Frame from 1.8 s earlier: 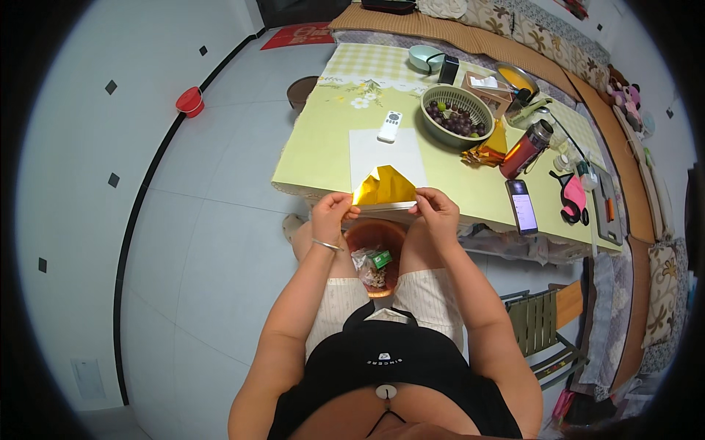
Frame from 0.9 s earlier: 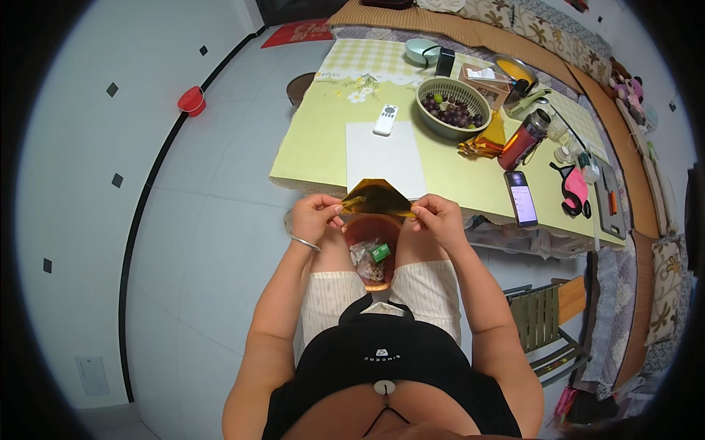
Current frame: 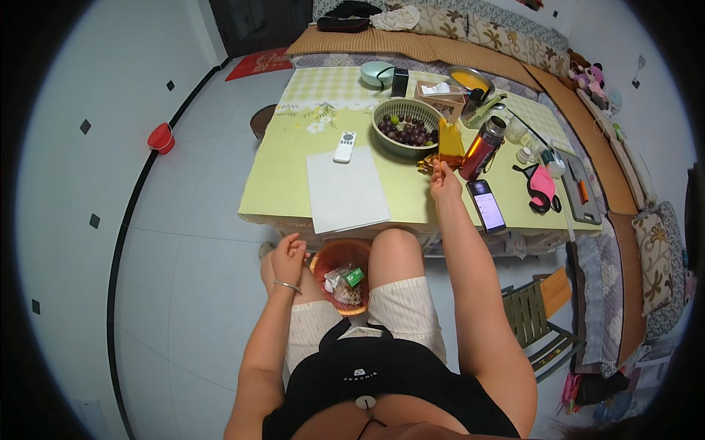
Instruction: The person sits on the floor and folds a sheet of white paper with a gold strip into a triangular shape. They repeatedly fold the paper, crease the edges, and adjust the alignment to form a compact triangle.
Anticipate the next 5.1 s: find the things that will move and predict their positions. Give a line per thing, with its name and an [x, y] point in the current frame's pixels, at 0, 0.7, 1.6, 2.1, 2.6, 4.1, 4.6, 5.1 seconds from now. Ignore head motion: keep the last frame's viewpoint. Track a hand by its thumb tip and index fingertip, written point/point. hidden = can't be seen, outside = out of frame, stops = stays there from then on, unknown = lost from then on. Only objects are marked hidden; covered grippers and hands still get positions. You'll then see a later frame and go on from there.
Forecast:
gold foil sheet with white back: [347, 190] [347, 190] [338, 186] [342, 177] stops
left hand: [303, 245]/[298, 234] [304, 246]/[301, 236] [326, 225]/[324, 223] [324, 207]/[314, 187] [318, 202]/[310, 207] [351, 218]/[347, 193] [326, 230]/[319, 200] [308, 183]/[305, 180]
right hand: [444, 161]/[440, 161] [447, 152]/[444, 158] [375, 224]/[367, 196] [375, 185]/[379, 187] [376, 181]/[384, 188] [374, 177]/[382, 167] [371, 211]/[376, 184] [371, 183]/[372, 172]

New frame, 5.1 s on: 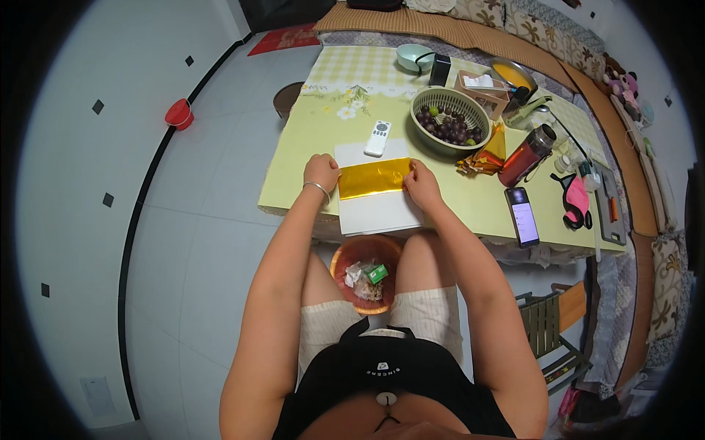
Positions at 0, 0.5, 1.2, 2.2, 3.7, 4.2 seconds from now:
gold foil sheet with white back: [373, 177] [373, 177] [376, 176] [377, 188] stops
left hand: [336, 172]/[333, 169] [333, 167]/[331, 166] [341, 176]/[342, 175] [339, 189]/[333, 195] [343, 200]/[350, 185] [376, 225]/[350, 187]
right hand: [405, 177]/[407, 165] [404, 176]/[407, 163] [409, 169]/[409, 161] [414, 180]/[415, 184] [387, 219]/[392, 185] [391, 215]/[400, 181]

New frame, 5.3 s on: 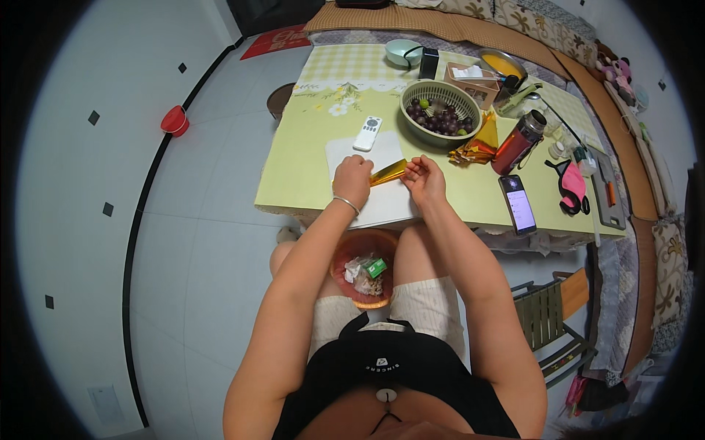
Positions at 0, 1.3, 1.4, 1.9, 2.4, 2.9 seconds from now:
gold foil sheet with white back: [387, 174] [372, 181] [371, 184] [374, 194] [380, 190] [381, 191]
left hand: [370, 174]/[369, 167] [385, 235]/[379, 212] [370, 232]/[367, 220] [360, 214]/[358, 208] [366, 198]/[363, 180] [387, 224]/[373, 188]
right hand: [422, 156]/[414, 160] [397, 213]/[399, 210] [395, 220]/[398, 219] [395, 211]/[392, 205] [402, 186]/[412, 184] [401, 181]/[412, 183]

